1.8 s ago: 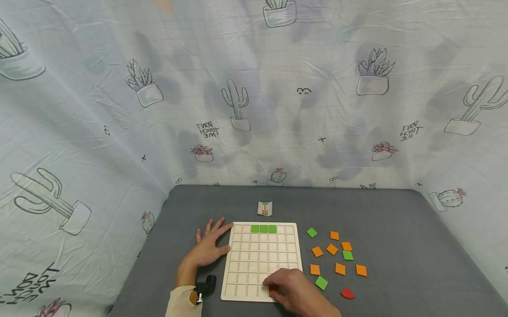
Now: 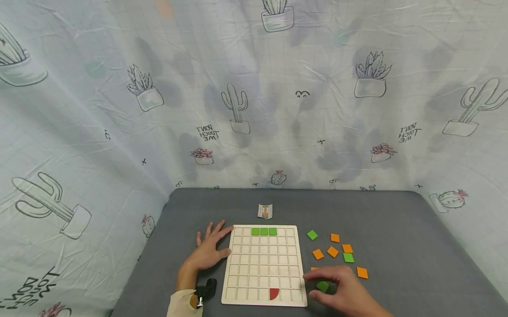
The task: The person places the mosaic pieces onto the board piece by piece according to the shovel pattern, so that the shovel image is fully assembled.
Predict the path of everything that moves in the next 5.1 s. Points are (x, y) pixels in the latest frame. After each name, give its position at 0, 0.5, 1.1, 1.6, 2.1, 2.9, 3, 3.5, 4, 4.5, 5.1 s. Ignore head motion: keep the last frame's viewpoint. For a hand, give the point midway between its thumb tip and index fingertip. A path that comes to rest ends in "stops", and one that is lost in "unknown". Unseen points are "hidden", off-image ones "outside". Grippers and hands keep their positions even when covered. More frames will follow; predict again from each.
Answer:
orange square tile: (363, 273) (363, 273) (363, 273) (363, 273) (363, 273) (363, 273) (363, 273) (365, 270) (356, 269) (342, 262) (322, 251)
right hand: (306, 289) (345, 289) (368, 284) (368, 277) (363, 276) (362, 277) (362, 276) (364, 274) (356, 273) (343, 267) (322, 255)

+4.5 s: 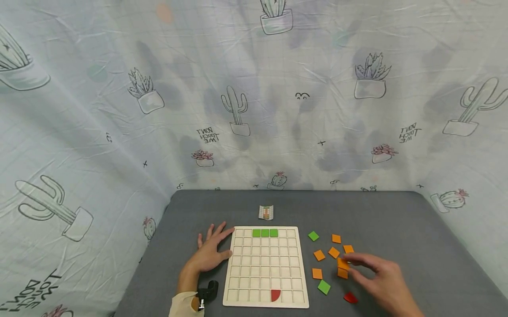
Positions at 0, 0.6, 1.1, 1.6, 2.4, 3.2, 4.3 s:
orange square tile: (343, 263) (323, 251) (309, 239) (289, 227) (274, 235) (267, 245) (266, 244)
right hand: (344, 268) (323, 256) (309, 243) (290, 230) (272, 236) (264, 246) (261, 245)

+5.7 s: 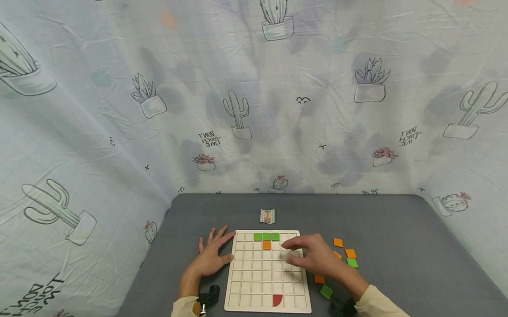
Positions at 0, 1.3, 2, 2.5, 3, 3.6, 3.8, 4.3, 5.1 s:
green square tile: (352, 262) (352, 262) (352, 262) (352, 262) (352, 262) (354, 264) (354, 264) (357, 262) (336, 272)
right hand: (283, 257) (364, 274) (375, 270) (369, 270) (360, 270) (354, 266) (354, 266) (356, 266) (336, 276)

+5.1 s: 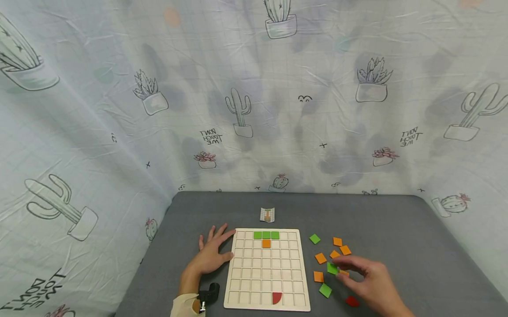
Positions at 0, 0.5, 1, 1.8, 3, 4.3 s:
green square tile: (333, 269) (307, 273) (276, 289) (266, 297) stops
right hand: (332, 272) (305, 276) (275, 292) (262, 303) (273, 296) (351, 268)

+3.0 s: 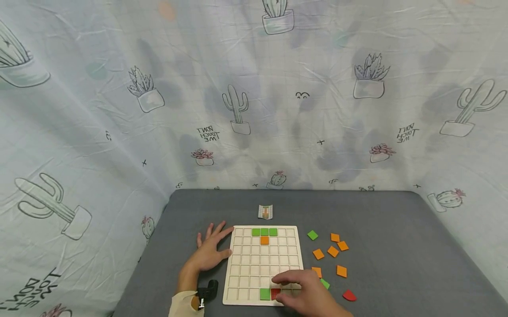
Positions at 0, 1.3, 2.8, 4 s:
right hand: (272, 293) (348, 264) (342, 247) (342, 249)

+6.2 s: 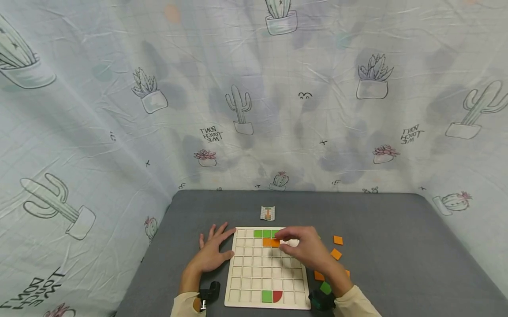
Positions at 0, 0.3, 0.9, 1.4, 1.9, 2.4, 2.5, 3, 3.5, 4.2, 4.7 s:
orange square tile: (275, 243) (270, 246) (268, 251) stops
right hand: (275, 245) (269, 248) (265, 251) (263, 253) (262, 252) (267, 251) (269, 251) (302, 267) (342, 276) (359, 276) (351, 276)

